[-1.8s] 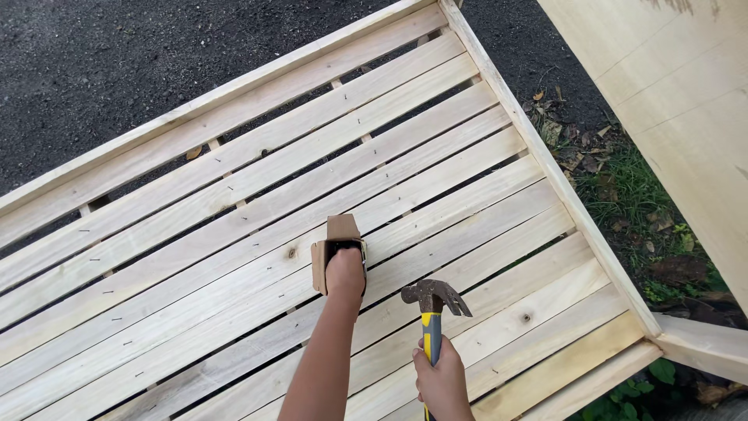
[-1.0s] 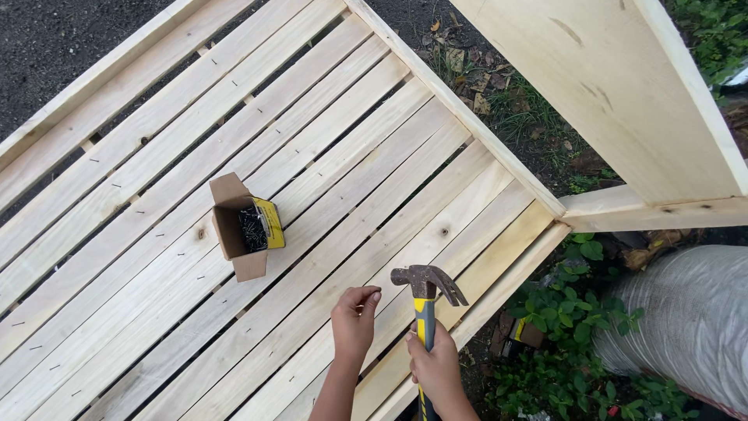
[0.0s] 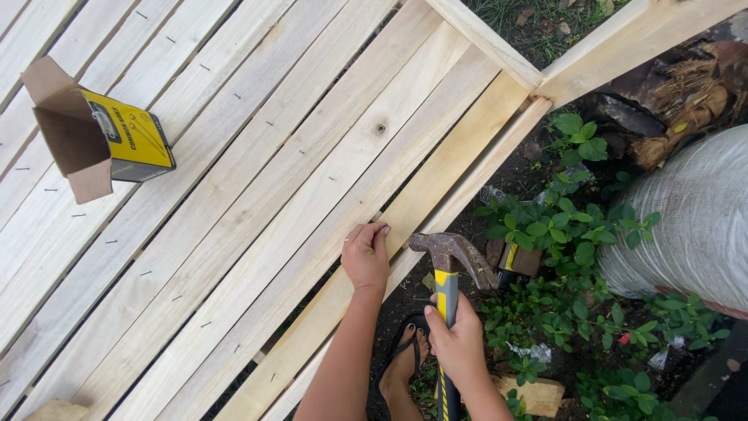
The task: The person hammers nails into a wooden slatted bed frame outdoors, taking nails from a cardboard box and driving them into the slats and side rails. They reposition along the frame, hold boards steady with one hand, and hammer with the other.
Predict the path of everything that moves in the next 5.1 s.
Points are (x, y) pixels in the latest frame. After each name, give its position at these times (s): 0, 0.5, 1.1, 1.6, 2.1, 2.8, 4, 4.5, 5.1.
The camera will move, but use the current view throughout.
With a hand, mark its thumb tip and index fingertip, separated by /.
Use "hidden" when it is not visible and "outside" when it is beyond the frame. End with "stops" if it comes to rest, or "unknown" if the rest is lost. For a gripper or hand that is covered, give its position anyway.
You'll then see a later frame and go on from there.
claw hammer with yellow and grey handle: (446, 295) (445, 298) (428, 285) (422, 276) (428, 288) (256, 194) (365, 204) (509, 237) (502, 240)
left hand: (386, 224)/(384, 226) (389, 225)/(386, 226) (389, 232)/(390, 230) (372, 249)/(377, 240) (378, 255)/(384, 245) (151, 135)/(148, 114) (330, 220)/(326, 219) (469, 156)/(465, 149) (455, 171)/(450, 167)
right hand: (427, 310)/(431, 302) (425, 313)/(430, 306) (414, 286)/(428, 277) (411, 284)/(424, 279) (415, 292)/(423, 289) (235, 210)/(249, 215) (339, 206)/(343, 216) (486, 237)/(487, 242) (479, 241)/(482, 245)

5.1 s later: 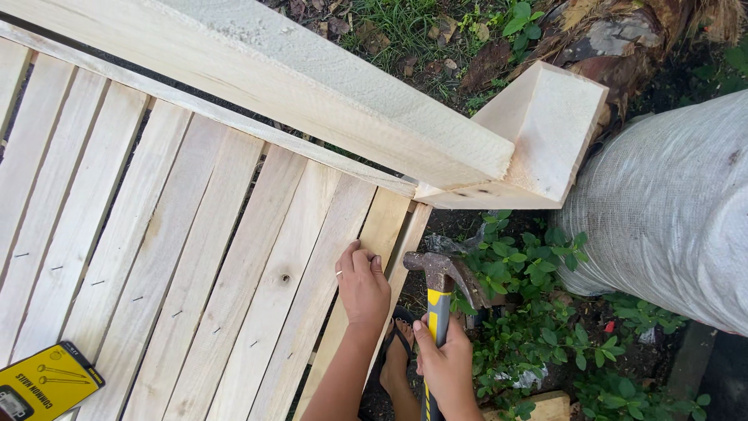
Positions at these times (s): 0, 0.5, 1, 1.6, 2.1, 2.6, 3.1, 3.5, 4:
claw hammer with yellow and grey handle: (438, 313) (435, 278) (435, 279) (436, 270) (435, 255) (437, 255) (430, 243) (442, 251) (293, 303)
left hand: (376, 258)/(369, 257) (391, 192)/(385, 194) (392, 195)/(388, 197) (398, 198)/(396, 196) (404, 197)/(400, 194) (388, 241)/(383, 219) (387, 235)/(384, 214) (388, 232)/(385, 212) (192, 324)/(171, 311)
right hand: (417, 323)/(422, 323) (415, 285)/(420, 287) (416, 284)/(419, 286) (421, 275)/(431, 274) (417, 254)/(432, 248) (418, 254)/(433, 247) (415, 255)/(429, 248) (422, 257)/(435, 254) (276, 321)/(286, 321)

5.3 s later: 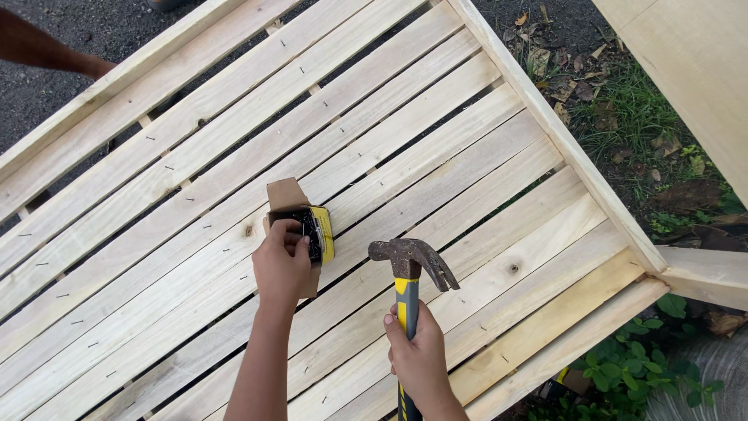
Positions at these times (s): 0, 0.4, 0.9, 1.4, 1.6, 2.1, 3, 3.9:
claw hammer with yellow and grey handle: (407, 304) (458, 313) (593, 334) (584, 343) (585, 342) (602, 341) (627, 318) (618, 299)
small metal nail: (303, 232) (436, 257) (601, 254) (626, 246) (624, 247) (633, 253) (625, 249) (619, 240)
left hand: (305, 240)/(300, 228) (421, 257)/(420, 252) (576, 254)/(569, 252) (599, 241)/(591, 240) (595, 242)/(589, 242) (602, 250)/(598, 247) (599, 252)/(596, 245) (532, 271)/(533, 265)
right hand: (386, 315)/(389, 316) (436, 321)/(438, 322) (570, 331)/(572, 334) (568, 339)/(572, 341) (568, 338)/(572, 340) (584, 337)/(586, 338) (615, 310)/(620, 312) (605, 289)/(605, 297)

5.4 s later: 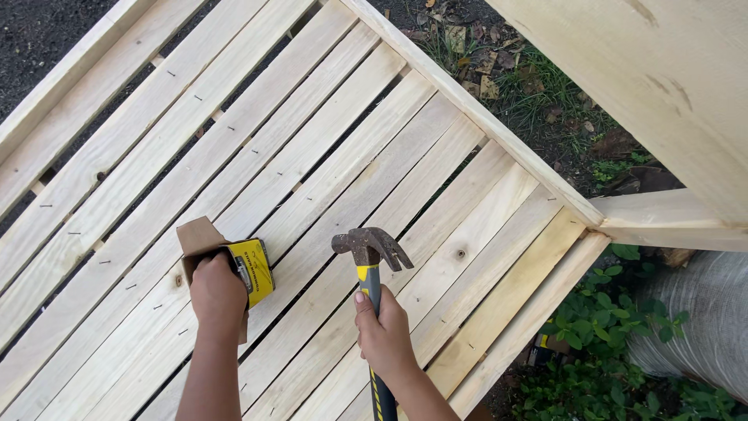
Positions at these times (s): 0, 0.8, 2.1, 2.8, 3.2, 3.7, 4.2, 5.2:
claw hammer with yellow and grey handle: (369, 290) (536, 267) (530, 274) (546, 238) (538, 231) (491, 247) (401, 243) (403, 233)
small metal nail: hidden (501, 198) (527, 187) (526, 182) (521, 176) (515, 168) stops
left hand: (229, 270)/(231, 260) (493, 203)/(490, 194) (517, 190)/(509, 189) (516, 190)/(515, 186) (496, 209)/(498, 195) (429, 254)/(431, 239) (338, 379)/(302, 381) outside
right hand: (357, 293)/(359, 307) (523, 265)/(518, 278) (515, 271)/(514, 282) (531, 233)/(538, 243) (529, 231)/(536, 236) (476, 245)/(486, 246) (382, 261)/(383, 238) outside/(343, 411)

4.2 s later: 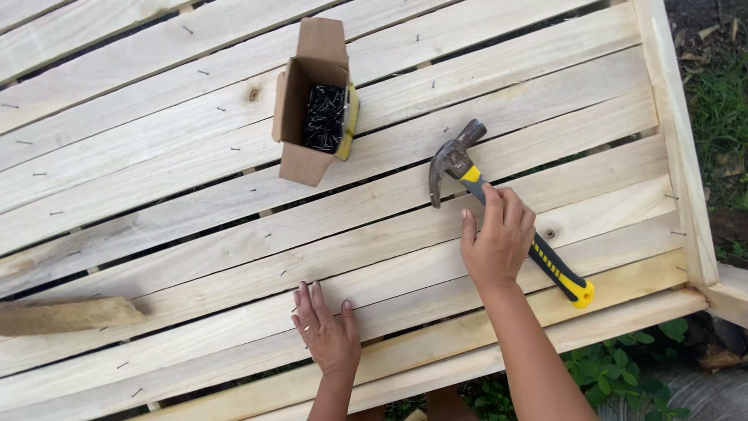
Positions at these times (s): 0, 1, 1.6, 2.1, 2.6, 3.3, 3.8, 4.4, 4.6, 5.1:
claw hammer with yellow and grey handle: (497, 208) (506, 199) (506, 199) (506, 199) (506, 199) (476, 202) (385, 182) (391, 180) stops
yellowish wooden slat: (409, 349) (409, 349) (254, 381) (248, 397) (245, 399) (239, 389) (251, 380) (252, 392) (237, 354) (231, 280)
small metal nail: (501, 332) (501, 332) (501, 332) (501, 332) (501, 332) (501, 332) (501, 332) (514, 311) (533, 286) (498, 188)
left hand: (348, 299)/(314, 281) (307, 364)/(292, 340) (314, 361)/(304, 343) (308, 374)/(298, 346) (306, 376)/(298, 347) (305, 365)/(292, 338) (256, 362)/(248, 359) (256, 365)/(252, 377) (231, 333)/(231, 344) (210, 299)/(191, 287)
right hand: (462, 215)/(480, 193) (339, 353)/(339, 328) (352, 349)/(350, 335) (344, 362)/(345, 335) (341, 363)/(339, 336) (460, 229)/(487, 228) (344, 221)/(363, 198) (349, 315)/(363, 324) (343, 286)/(358, 300) (331, 244)/(337, 234)

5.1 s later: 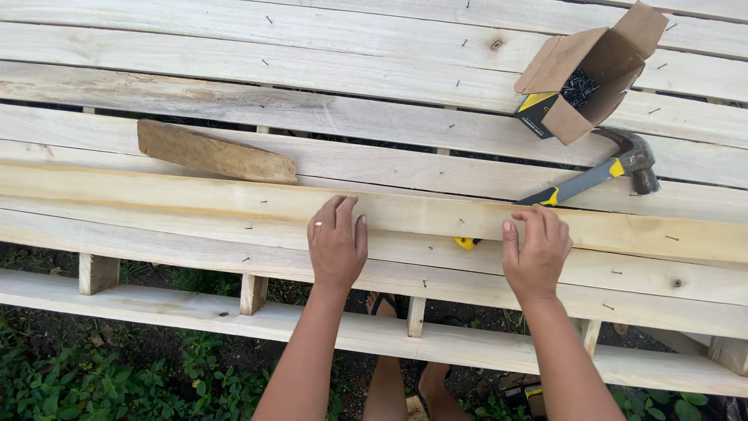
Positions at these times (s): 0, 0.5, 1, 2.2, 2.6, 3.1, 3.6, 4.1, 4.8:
yellowish wooden slat: (351, 212) (415, 214) stops
pale wooden slat: (374, 276) (351, 272) (347, 303) (348, 321) (418, 334) (440, 349) (515, 353) (545, 357) (580, 362)
left hand: (361, 219)/(352, 200) (312, 258)/(320, 260) (314, 291)/(317, 295) (391, 323)/(383, 291) (496, 323)/(477, 318) (493, 327)/(464, 328) (485, 323)/(457, 328) (480, 325)/(455, 327) (663, 359)/(650, 333)
right hand: (505, 220)/(516, 214) (447, 300)/(462, 262) (440, 334)/(448, 285) (438, 343)/(449, 289) (527, 318)/(546, 330) (543, 327)/(565, 340) (552, 316)/(569, 329) (556, 321)/(567, 330) (728, 367)/(745, 337)

